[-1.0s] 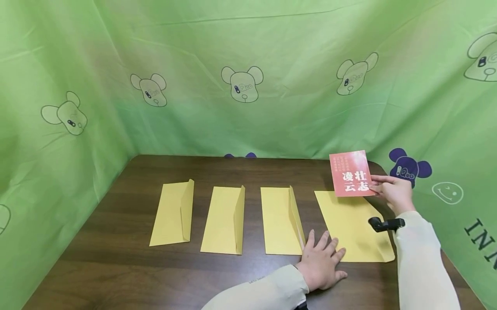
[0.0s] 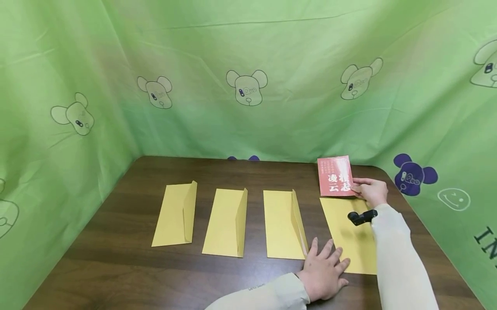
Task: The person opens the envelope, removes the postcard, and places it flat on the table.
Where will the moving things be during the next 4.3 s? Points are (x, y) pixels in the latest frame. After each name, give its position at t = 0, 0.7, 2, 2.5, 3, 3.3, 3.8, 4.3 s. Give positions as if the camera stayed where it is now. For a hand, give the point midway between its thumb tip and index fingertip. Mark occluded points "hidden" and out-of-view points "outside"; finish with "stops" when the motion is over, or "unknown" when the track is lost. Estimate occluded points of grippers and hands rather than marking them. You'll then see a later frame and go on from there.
right hand: (363, 184) (366, 185) (359, 177) (343, 190) (322, 208) (315, 220) (310, 229) (313, 232)

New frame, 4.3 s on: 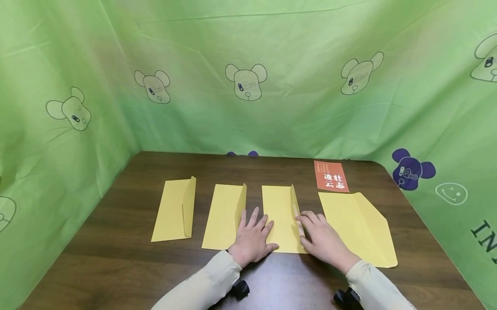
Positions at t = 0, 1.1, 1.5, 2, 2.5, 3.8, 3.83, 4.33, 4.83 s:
right hand: (312, 227) (323, 231) (323, 232) (318, 235) (314, 234) (317, 231) (317, 231) (319, 228) (319, 221)

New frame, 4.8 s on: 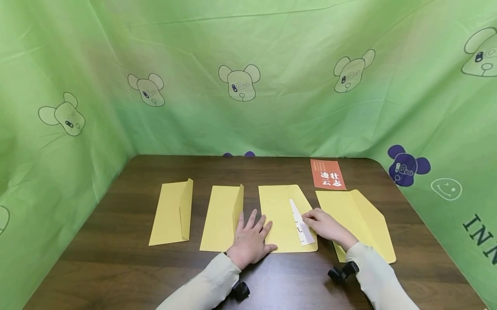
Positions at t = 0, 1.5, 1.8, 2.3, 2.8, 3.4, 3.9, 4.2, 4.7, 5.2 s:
white TIME WILL TELL postcard: (301, 224) (301, 223) (301, 223) (302, 224) (307, 223) (318, 215) (310, 198) (299, 187) (286, 174) (276, 169)
right hand: (316, 220) (316, 224) (316, 225) (318, 226) (329, 225) (348, 215) (340, 198) (327, 188) (313, 176) (301, 173)

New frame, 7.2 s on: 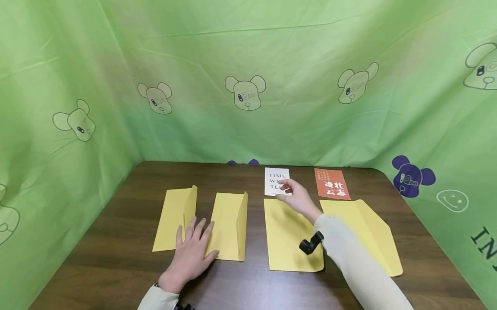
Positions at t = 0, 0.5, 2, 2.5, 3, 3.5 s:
right hand: (291, 190) (255, 231) (266, 248) (258, 244) stops

